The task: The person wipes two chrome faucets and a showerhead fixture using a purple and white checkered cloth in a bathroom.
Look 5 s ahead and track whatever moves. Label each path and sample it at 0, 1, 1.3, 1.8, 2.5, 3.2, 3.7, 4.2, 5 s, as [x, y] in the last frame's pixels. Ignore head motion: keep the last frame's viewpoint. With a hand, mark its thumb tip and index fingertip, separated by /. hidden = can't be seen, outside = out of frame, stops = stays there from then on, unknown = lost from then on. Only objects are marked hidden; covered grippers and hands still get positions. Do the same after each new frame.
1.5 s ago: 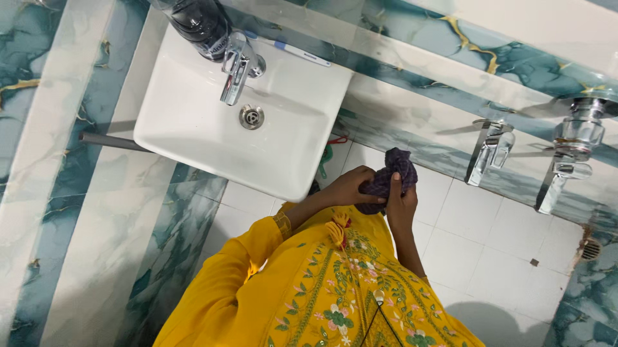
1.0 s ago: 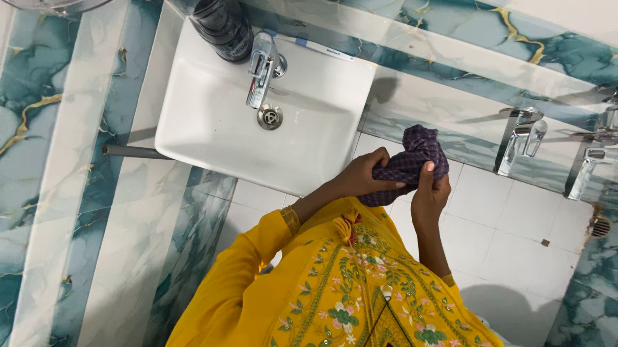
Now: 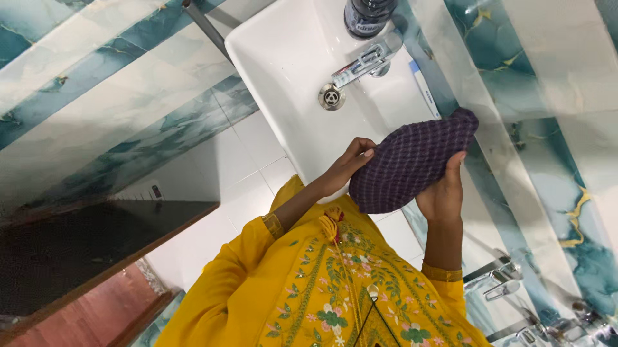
purple checkered cloth: [410, 161] [418, 156] [427, 116] [384, 60] [412, 36] [421, 56] [415, 69] [383, 101] [375, 93]
left hand: [373, 151]/[378, 150] [390, 147]/[395, 141] [401, 105]/[402, 114] [375, 95]/[392, 77] [322, 102]/[341, 100] [320, 107]/[327, 109] [324, 120]/[327, 117] [324, 122]/[326, 122] [333, 117]/[327, 128]
right hand: [462, 153]/[432, 131] [477, 150]/[454, 130] [499, 106]/[476, 87] [379, 83]/[391, 68] [376, 54]/[406, 38] [405, 70]/[432, 54] [391, 85]/[414, 68] [366, 108]/[388, 107] [363, 89]/[386, 89]

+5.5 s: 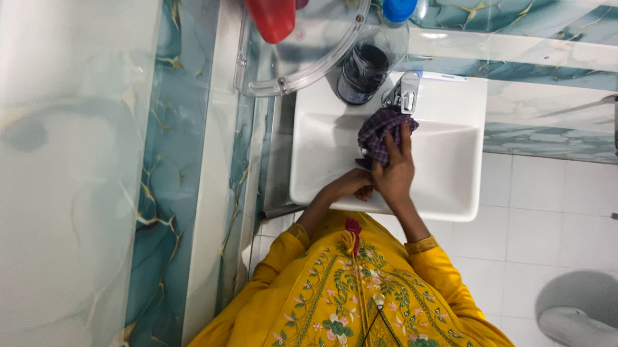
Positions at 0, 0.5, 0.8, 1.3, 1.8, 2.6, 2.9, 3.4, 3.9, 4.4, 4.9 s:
purple checkered cloth: [382, 132] [382, 133] [380, 125] [385, 126] [392, 108] [376, 126] [380, 128] [380, 126] [378, 128] [381, 127] [412, 117]
right hand: [382, 157]/[390, 129] [387, 153]/[387, 124] [393, 136]/[401, 105] [399, 115]/[394, 108] [390, 129]/[412, 96] [385, 140]/[397, 99] [390, 136]/[416, 110] [396, 120]/[398, 109] [397, 120]/[405, 109] [389, 137]/[406, 105] [416, 112]/[432, 83]

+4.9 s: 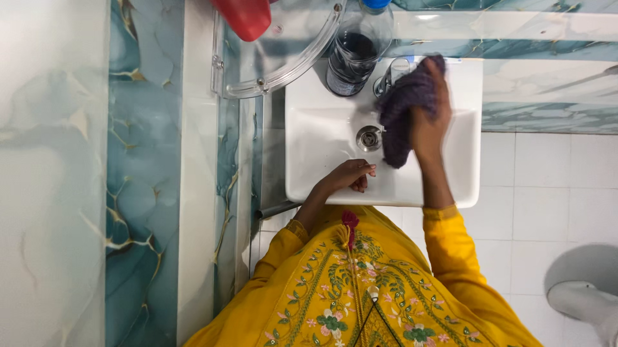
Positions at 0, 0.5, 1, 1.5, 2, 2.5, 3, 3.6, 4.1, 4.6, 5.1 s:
purple checkered cloth: [406, 106] [382, 86] [379, 105] [382, 106] [384, 94] [378, 103] [378, 101] [374, 102] [371, 101] stops
right hand: [409, 100]/[422, 68] [390, 93]/[396, 49] [386, 114]/[387, 83] [398, 97]/[398, 60] [391, 98]/[396, 57] [387, 113]/[394, 67] [385, 116]/[394, 69] [382, 117]/[383, 69] [381, 113]/[381, 73] [381, 110]/[376, 79] [384, 109]/[377, 79]

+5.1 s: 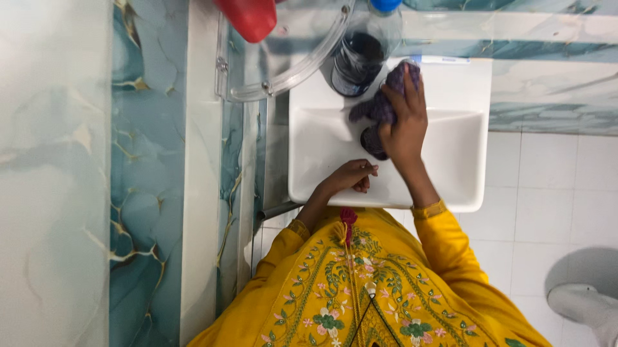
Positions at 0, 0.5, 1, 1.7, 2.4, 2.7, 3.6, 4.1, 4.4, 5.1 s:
purple checkered cloth: [380, 106] [383, 106] [389, 107] [374, 128] [373, 131] [366, 135] [370, 125] [368, 134] [378, 134] [368, 131]
right hand: [391, 118]/[385, 88] [402, 101]/[413, 59] [393, 111]/[423, 76] [385, 151]/[392, 117] [386, 123]/[388, 111] [372, 137]/[378, 115] [378, 119]/[388, 91] [375, 128]/[382, 102] [389, 124]/[417, 100] [383, 133]/[398, 95]

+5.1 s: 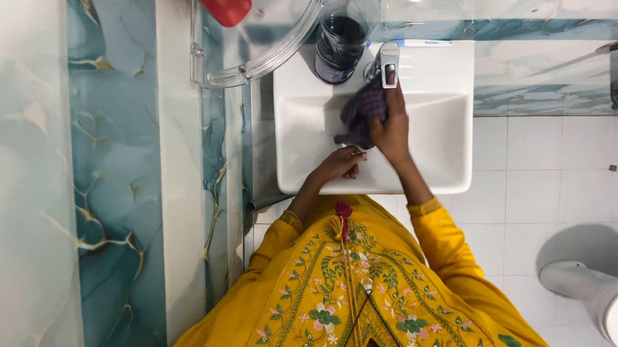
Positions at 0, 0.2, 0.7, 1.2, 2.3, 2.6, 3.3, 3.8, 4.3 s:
purple checkered cloth: [363, 114] [368, 103] [368, 98] [367, 109] [366, 109] [370, 110] [361, 112] [359, 116] [363, 111]
right hand: [379, 116]/[392, 74] [383, 96]/[393, 74] [384, 84]/[392, 71] [382, 91]/[394, 71] [384, 90]/[395, 73] [386, 106]/[399, 83] [375, 121]/[391, 80] [376, 121]/[395, 84] [381, 112]/[399, 81]

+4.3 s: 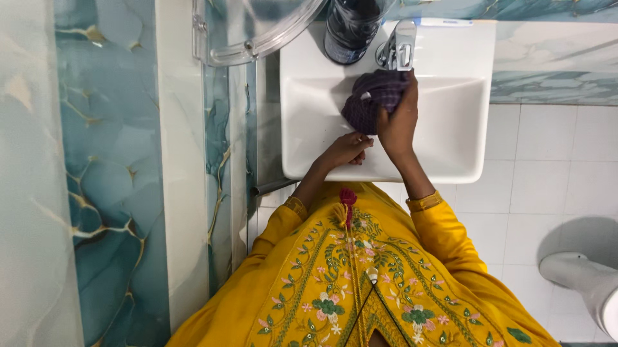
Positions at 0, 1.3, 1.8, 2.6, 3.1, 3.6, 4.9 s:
purple checkered cloth: [372, 99] [422, 69] [396, 49] [390, 80] [382, 88] [393, 87] [423, 148]
left hand: [372, 141]/[368, 148] [371, 136]/[366, 144] [370, 135]/[365, 142] [368, 138]/[365, 141] [368, 131]/[361, 138] [363, 119]/[363, 120] [392, 180]/[398, 173]
right hand: [390, 102]/[410, 69] [434, 62]/[448, 37] [401, 56]/[408, 16] [399, 82]/[411, 57] [401, 84]/[401, 76] [418, 89]/[415, 81] [456, 144]/[441, 137]

